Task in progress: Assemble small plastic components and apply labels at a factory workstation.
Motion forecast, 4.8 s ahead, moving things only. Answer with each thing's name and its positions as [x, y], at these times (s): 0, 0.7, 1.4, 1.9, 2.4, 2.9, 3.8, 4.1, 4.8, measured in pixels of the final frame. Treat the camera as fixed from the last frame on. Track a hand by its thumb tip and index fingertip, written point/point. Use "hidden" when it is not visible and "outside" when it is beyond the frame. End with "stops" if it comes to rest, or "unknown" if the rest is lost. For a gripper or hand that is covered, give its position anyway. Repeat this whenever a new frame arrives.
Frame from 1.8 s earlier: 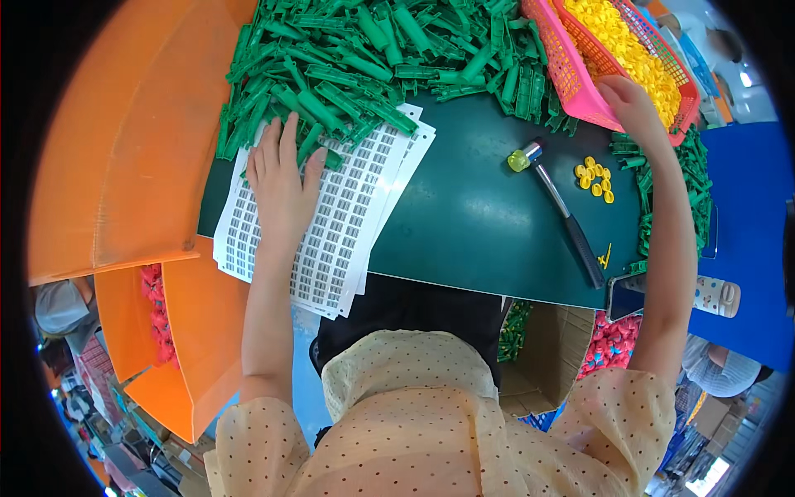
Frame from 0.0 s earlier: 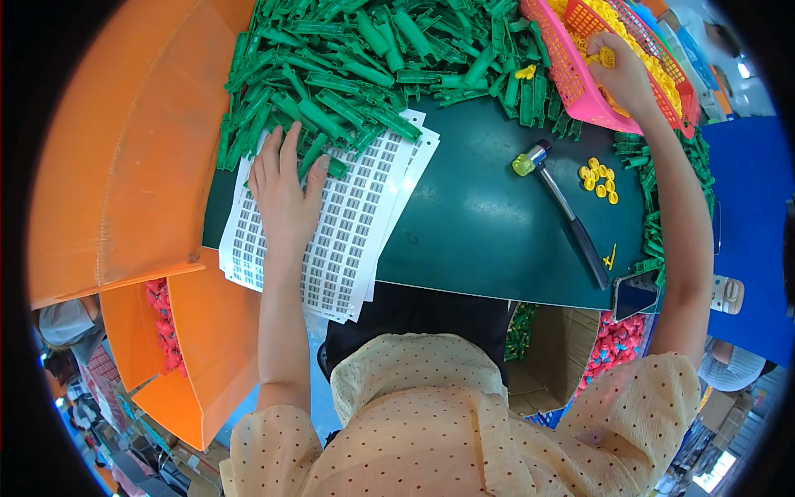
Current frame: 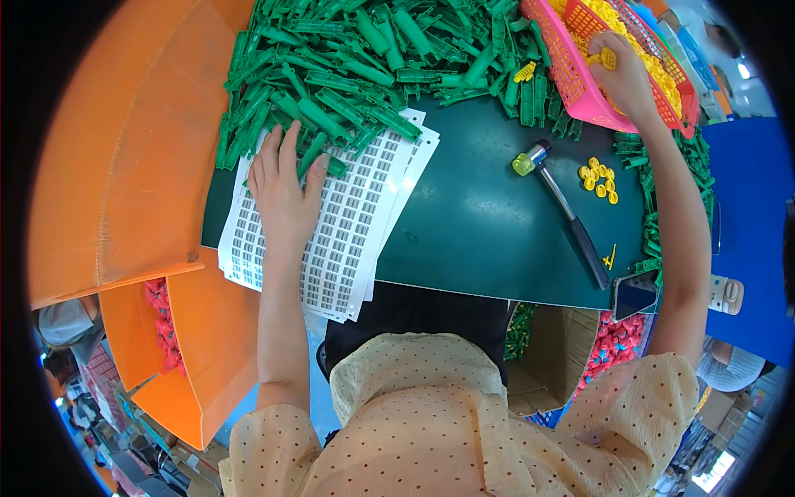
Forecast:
handful of yellow plastic inserts: [604, 58] [467, 121] [463, 145] stops
green plastic housing: hidden hidden hidden hidden hidden hidden [421, 230] [433, 246] [466, 252]
yellow plastic spring insert: hidden hidden hidden hidden hidden hidden [422, 185] [423, 188] [515, 252]
left hand: [323, 158]/[294, 126] [323, 155]/[296, 121] [325, 147]/[295, 119] [348, 159]/[330, 127] [361, 164]/[359, 137] [352, 117]/[359, 114] [406, 249]/[402, 221] [419, 260]/[417, 232] [443, 254]/[473, 235]
right hand: [594, 65]/[595, 53] [467, 139]/[457, 125] [536, 81]/[531, 69] [534, 120]/[534, 114] [477, 125]/[474, 116] [477, 135]/[469, 132] [454, 204]/[440, 188] [437, 197]/[418, 176] [511, 252]/[516, 232]

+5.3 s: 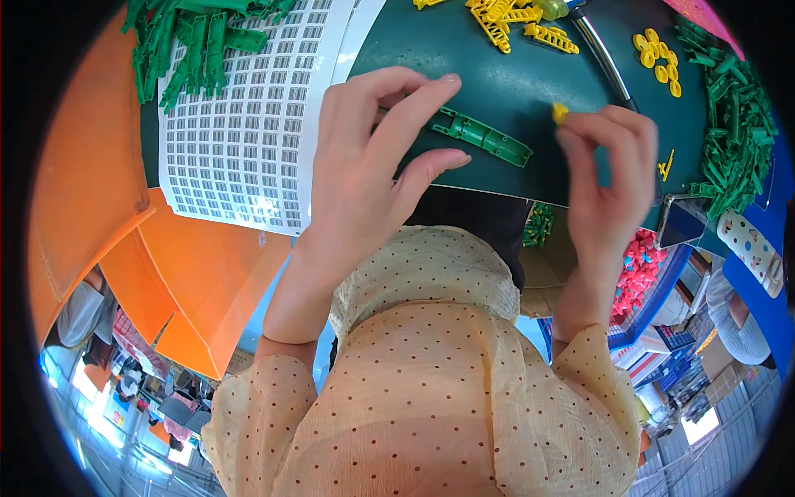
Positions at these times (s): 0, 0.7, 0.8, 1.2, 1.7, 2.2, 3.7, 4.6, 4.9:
green plastic housing: [482, 134] [482, 134] [482, 134] [475, 128] [473, 131] [484, 132] [593, 167] stops
yellow plastic spring insert: [562, 114] [502, 184] [501, 199] [495, 140] [483, 130] [492, 131] [583, 162] stops
green plastic housing: hidden hidden hidden hidden hidden hidden outside [373, 86] [379, 84]
yellow plastic spring insert: hidden hidden hidden hidden hidden hidden [553, 13] [444, 109] [445, 116]
left hand: [453, 153]/[462, 95] [464, 206]/[474, 187] [463, 220]/[474, 199] [451, 144]/[466, 100] [456, 143]/[463, 111] [445, 142]/[471, 130] [318, 5]/outside [342, 115]/[338, 75] [360, 129]/[344, 95]
right hand: [561, 136]/[571, 115] [505, 198]/[512, 167] [499, 212]/[508, 181] [499, 162]/[504, 126] [493, 150]/[491, 119] [496, 149]/[492, 121] [553, 28]/outside [465, 135]/[445, 92] [461, 137]/[445, 97]

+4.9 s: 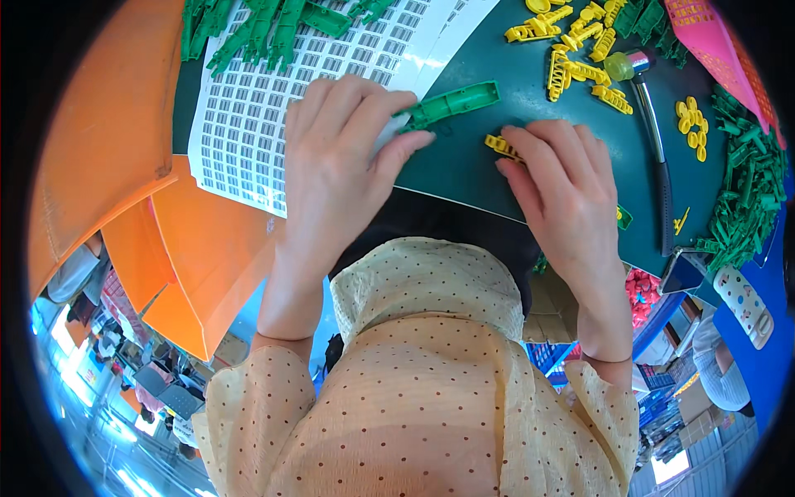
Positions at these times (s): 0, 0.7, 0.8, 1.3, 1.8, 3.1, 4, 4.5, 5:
green plastic housing: [450, 103] [514, 159] [514, 159] [514, 159] [487, 158] [495, 159] [590, 170] [641, 181] [641, 181]
yellow plastic spring insert: [503, 147] [542, 200] [541, 202] [495, 181] [491, 157] [500, 161] hidden hidden hidden
green plastic housing: hidden hidden hidden hidden hidden hidden [438, 21] [502, 147] [502, 147]
yellow plastic spring insert: hidden hidden hidden hidden hidden hidden [552, 71] [547, 52] [533, 100]
left hand: [419, 142]/[413, 107] [496, 206]/[509, 175] [493, 207]/[502, 181] [487, 212]/[492, 191] [466, 168]/[477, 137] [465, 168]/[475, 162] [395, 64]/[386, 56] [463, 160]/[475, 120] [482, 142]/[489, 92]
right hand: [511, 168]/[509, 130] [535, 229]/[568, 185] [533, 232]/[570, 173] [509, 216]/[525, 188] [511, 181]/[508, 158] [506, 175]/[504, 149] [589, 126]/[593, 107] [552, 83]/[558, 63] [543, 106]/[547, 92]

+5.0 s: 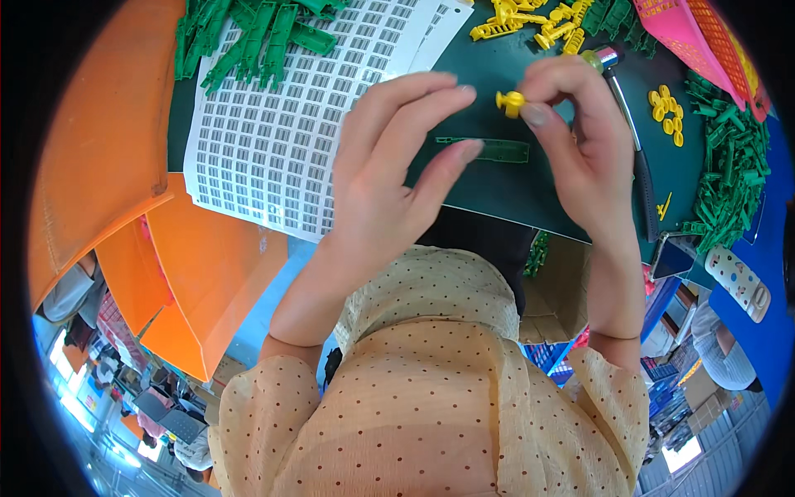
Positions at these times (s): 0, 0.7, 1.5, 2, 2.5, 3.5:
green plastic housing: [484, 149] [484, 149] [479, 158] [479, 154] [553, 130] [553, 130]
yellow plastic spring insert: [511, 103] [508, 155] [482, 159] [484, 159] [555, 130] [555, 130]
left hand: [466, 146]/[469, 98] [452, 169]/[464, 134] [456, 168]/[461, 153] [449, 169]/[459, 165] [416, 145]/[422, 116] [342, 77]/[345, 53]
right hand: [521, 107]/[524, 94] [509, 175]/[509, 151] [492, 173]/[489, 149] [492, 171]/[494, 152] [551, 161]/[557, 128] [509, 174]/[508, 164]

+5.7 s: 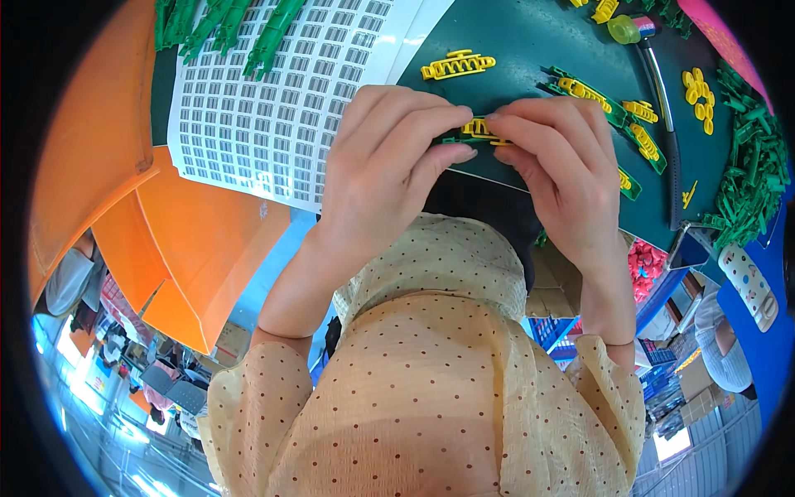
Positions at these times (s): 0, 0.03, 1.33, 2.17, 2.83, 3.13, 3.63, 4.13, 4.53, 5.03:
green plastic housing: [472, 135] [472, 134] [481, 137] [509, 132] [537, 116] [549, 109] [571, 98] stops
yellow plastic spring insert: [484, 129] [484, 128] [485, 136] [513, 129] [540, 115] [553, 109] [574, 99] stops
green plastic housing: [273, 35] [273, 35] [273, 35] [273, 35] [313, 47] [299, 65] [394, 89] [452, 123] [451, 123] [459, 123]
yellow plastic spring insert: [457, 65] [457, 65] [457, 65] [457, 65] [443, 80] [427, 82] [474, 99] [496, 110] [457, 122] [465, 126]
left hand: [452, 149]/[461, 113] [453, 149]/[460, 113] [448, 143]/[462, 128] [424, 126]/[414, 96] [300, 78]/[287, 59] [289, 105]/[272, 83] [367, 111]/[373, 81] [417, 143]/[417, 92] [424, 136]/[426, 103] [411, 139]/[437, 125]
right hand: [508, 148]/[499, 123] [507, 147]/[498, 122] [504, 151]/[495, 131] [529, 148]/[521, 110] [475, 77]/[463, 58] [464, 96]/[452, 78] [489, 122]/[502, 106] [506, 127]/[515, 107] [473, 140]/[466, 112] [473, 139]/[470, 120]

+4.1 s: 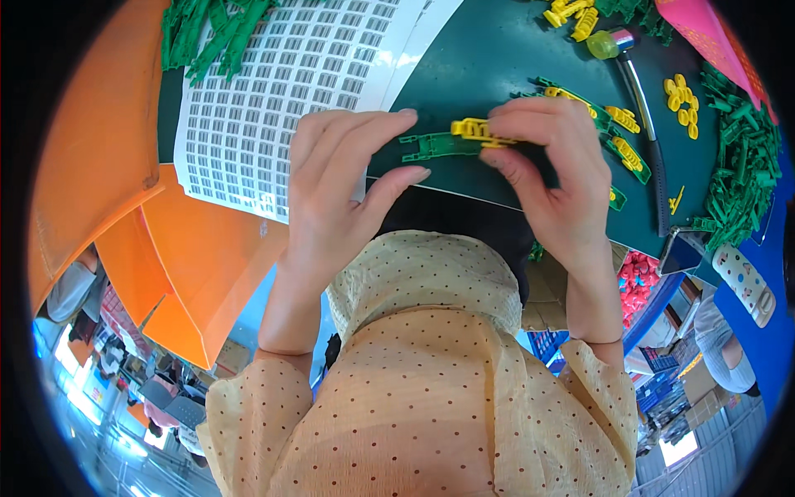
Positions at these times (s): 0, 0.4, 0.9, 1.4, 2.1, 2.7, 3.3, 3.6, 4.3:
green plastic housing: [441, 145] [441, 146] [448, 146] [449, 146] [518, 150] [518, 150] hidden hidden hidden
yellow plastic spring insert: [482, 132] [446, 144] [454, 148] [454, 149] [517, 149] [517, 149] hidden hidden hidden
green plastic housing: hidden hidden hidden hidden hidden [353, 4] [409, 111] stops
yellow plastic spring insert: hidden hidden hidden hidden [552, 23] [510, 89] [444, 146] [428, 170] [430, 177]
left hand: [410, 165]/[408, 118] [416, 158]/[417, 128] [404, 162]/[428, 148] [409, 164]/[428, 149] [355, 104]/[356, 67] [355, 35]/outside [422, 168]/[406, 119] [416, 180]/[411, 150] [403, 199]/[396, 174]
right hand: [492, 148]/[499, 128] [462, 161]/[453, 135] [462, 160]/[458, 142] [455, 169]/[454, 142] [570, 29]/[559, 8] [530, 109]/[521, 70] [469, 173]/[468, 140] [440, 209]/[443, 179] [449, 193]/[434, 157]

